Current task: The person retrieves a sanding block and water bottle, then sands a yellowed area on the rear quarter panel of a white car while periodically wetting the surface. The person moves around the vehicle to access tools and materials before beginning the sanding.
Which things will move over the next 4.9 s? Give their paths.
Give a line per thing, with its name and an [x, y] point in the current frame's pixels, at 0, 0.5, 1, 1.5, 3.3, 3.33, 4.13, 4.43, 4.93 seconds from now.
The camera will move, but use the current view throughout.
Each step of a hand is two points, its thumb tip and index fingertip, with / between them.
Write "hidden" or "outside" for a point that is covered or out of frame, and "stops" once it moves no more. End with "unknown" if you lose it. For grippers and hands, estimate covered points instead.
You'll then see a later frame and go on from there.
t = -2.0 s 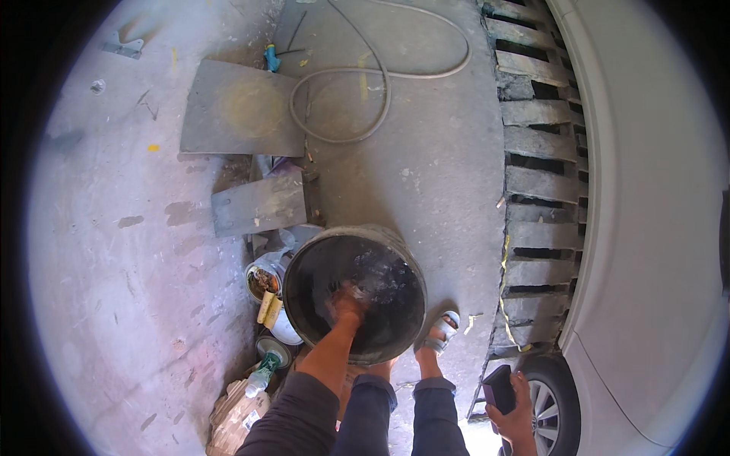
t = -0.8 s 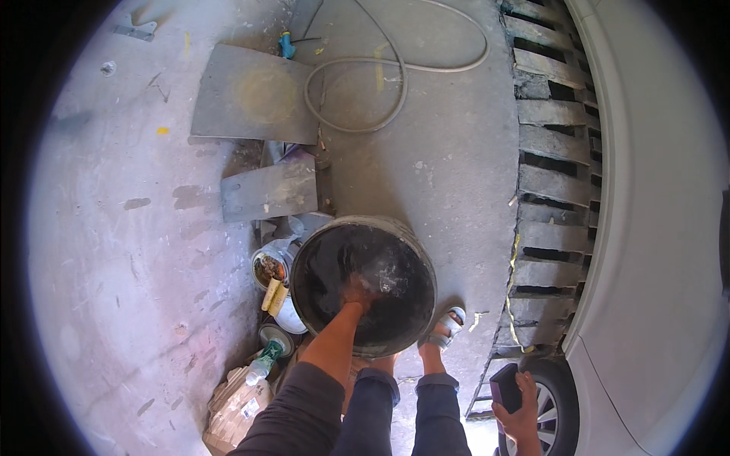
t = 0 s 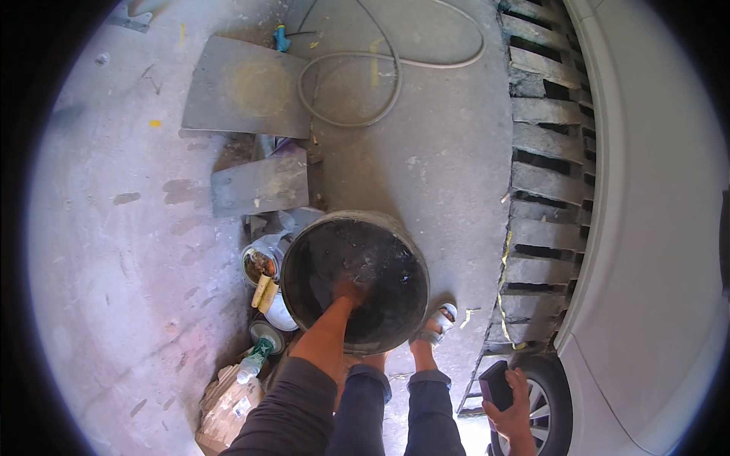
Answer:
black and purple sanding block: [496, 386] [487, 387] [379, 448] outside hidden hidden hidden hidden hidden
clear plastic water bottle: [357, 277] [368, 276] [392, 341] [386, 407] [616, 260] [628, 235] hidden hidden hidden
left hand: [367, 283]/[352, 272] [373, 291]/[358, 264] [391, 356]/[377, 309] [379, 416]/[370, 381] [588, 298]/[611, 210] [602, 281]/[623, 190] unknown
right hand: [484, 406]/[509, 375] [475, 408]/[497, 375] outside/[376, 443] outside unknown

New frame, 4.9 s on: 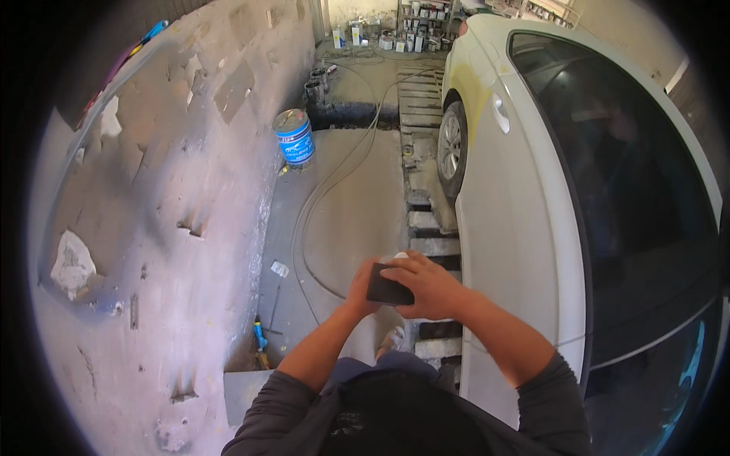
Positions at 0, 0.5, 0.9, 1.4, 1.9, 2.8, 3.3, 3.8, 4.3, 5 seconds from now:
black and purple sanding block: [389, 285] [390, 191] [411, 133] [430, 123] [444, 156] [330, 183] [283, 194] [278, 175] [284, 160] [318, 153]
clear plastic water bottle: [390, 260] [396, 199] [399, 162] [422, 132] [446, 151] [340, 174] [296, 185] [298, 169] [302, 158] [328, 151]
white rear car door: [542, 199] [542, 199] [542, 199] [542, 199] [548, 176] [514, 206] [485, 202] [480, 275] [385, 374] [370, 398]
left hand: [392, 292]/[387, 267] [399, 229]/[401, 213] [397, 174]/[402, 153] [411, 149]/[423, 136] [493, 118]/[496, 118] [412, 140]/[442, 138] [444, 49]/[463, 67] [413, 85]/[407, 114] [268, 112]/[290, 156] [360, 146]/[360, 168]
right hand: [400, 308]/[384, 272] [395, 205]/[390, 178] [411, 124]/[411, 124] [431, 117]/[438, 118] [447, 150]/[459, 162] [330, 182]/[335, 200] [280, 193]/[283, 209] [273, 175]/[277, 185] [283, 156]/[282, 174] [321, 150]/[322, 166]

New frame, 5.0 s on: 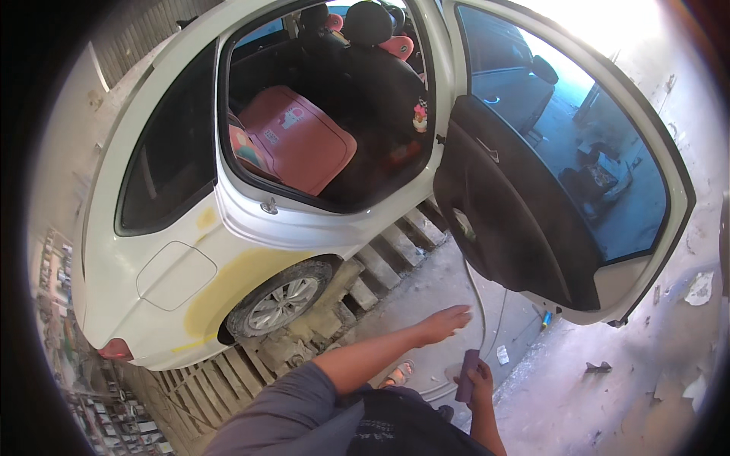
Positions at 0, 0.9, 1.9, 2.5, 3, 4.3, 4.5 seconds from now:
black and purple sanding block: [468, 376] [310, 358] [297, 382] [253, 319] [235, 283] [230, 286] [251, 262]
clear plastic water bottle: [454, 374] [305, 332] [177, 259] [172, 249] [173, 235] stops
left hand: [465, 314]/[464, 308] [304, 313]/[327, 320] [194, 277]/[194, 247] [191, 273]/[193, 233] [183, 260]/[190, 215] [180, 261]/[182, 208] [180, 262]/[183, 209]
right hand: [468, 372]/[473, 360] [303, 361]/[322, 332] [300, 371]/[312, 364] [248, 321]/[270, 312] [226, 287]/[245, 283] [224, 285]/[244, 281] [240, 266]/[263, 262]

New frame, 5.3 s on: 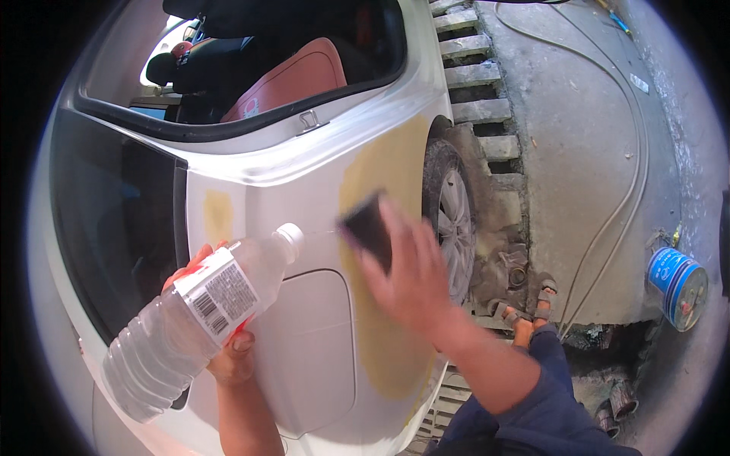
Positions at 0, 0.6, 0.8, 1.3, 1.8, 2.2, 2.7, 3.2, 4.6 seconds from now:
black and purple sanding block: [370, 231] [368, 214] [371, 260] [379, 198] [392, 146] [378, 150] [391, 146] [391, 168] [412, 155]
left hand: [247, 339]/[180, 260] [251, 335]/[182, 258] [253, 337]/[183, 259] [256, 337]/[184, 259] [254, 337]/[177, 263] [251, 343]/[176, 264] [247, 341]/[177, 266] [242, 347]/[171, 273] [226, 341]/[168, 270]
right hand: [366, 254]/[387, 200] [363, 249]/[383, 193] [362, 272]/[380, 217] [375, 213]/[402, 163] [378, 169]/[405, 131] [363, 183]/[392, 135] [372, 167]/[404, 126] [377, 182]/[411, 144] [402, 159]/[432, 134]

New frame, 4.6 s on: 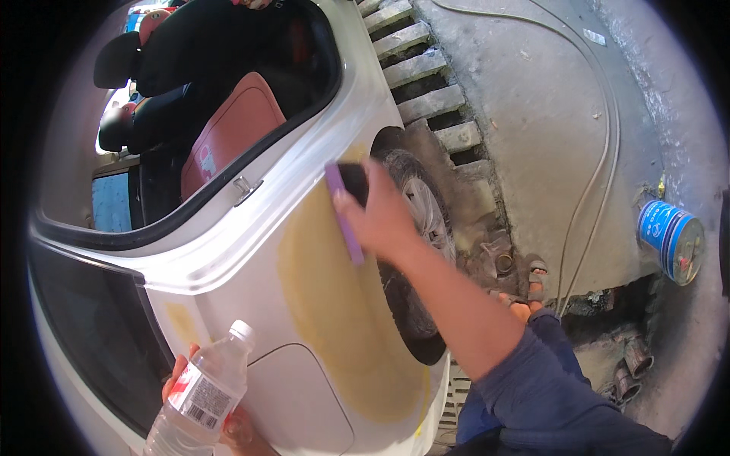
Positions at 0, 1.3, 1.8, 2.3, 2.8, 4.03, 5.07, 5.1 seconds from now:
black and purple sanding block: [348, 199] [351, 178] [344, 221] [340, 260] [337, 269] [316, 289] [339, 200] [328, 210]
left hand: [225, 423]/[164, 370] [209, 445]/[153, 391] [207, 448]/[151, 395] [210, 442]/[154, 388] [213, 441]/[156, 385] [239, 423]/[166, 372] [233, 424]/[159, 377] [232, 424]/[159, 378]
right hand: [337, 208]/[364, 168] [345, 197]/[363, 159] [346, 235]/[359, 188] [342, 275]/[351, 224] [340, 283]/[350, 230] [319, 315]/[323, 268] [329, 217]/[344, 173] [322, 233]/[334, 186]

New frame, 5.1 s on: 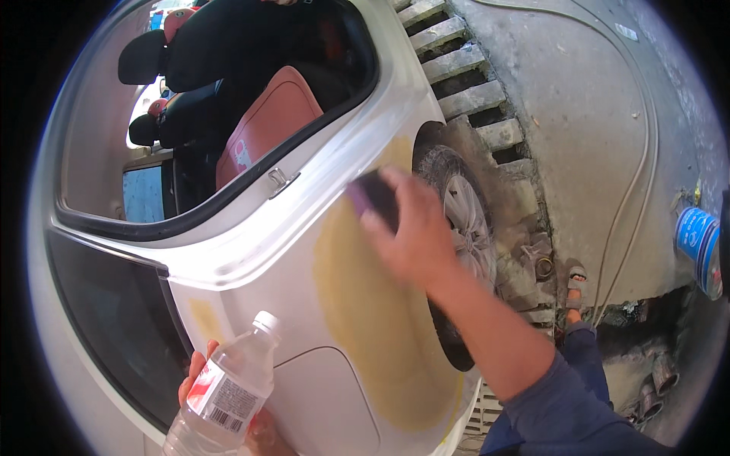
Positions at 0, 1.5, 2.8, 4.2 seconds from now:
black and purple sanding block: [374, 202] [345, 238] [354, 316] [372, 296]
clear plastic water bottle: [225, 393] [227, 395] [220, 409] [217, 380]
left hand: [252, 421]/[180, 368] [275, 418]/[186, 365] [266, 427]/[193, 355] [250, 401]/[199, 340]
right hand: [367, 226]/[381, 176] [349, 279]/[345, 223] [367, 346]/[361, 309] [370, 321]/[383, 280]

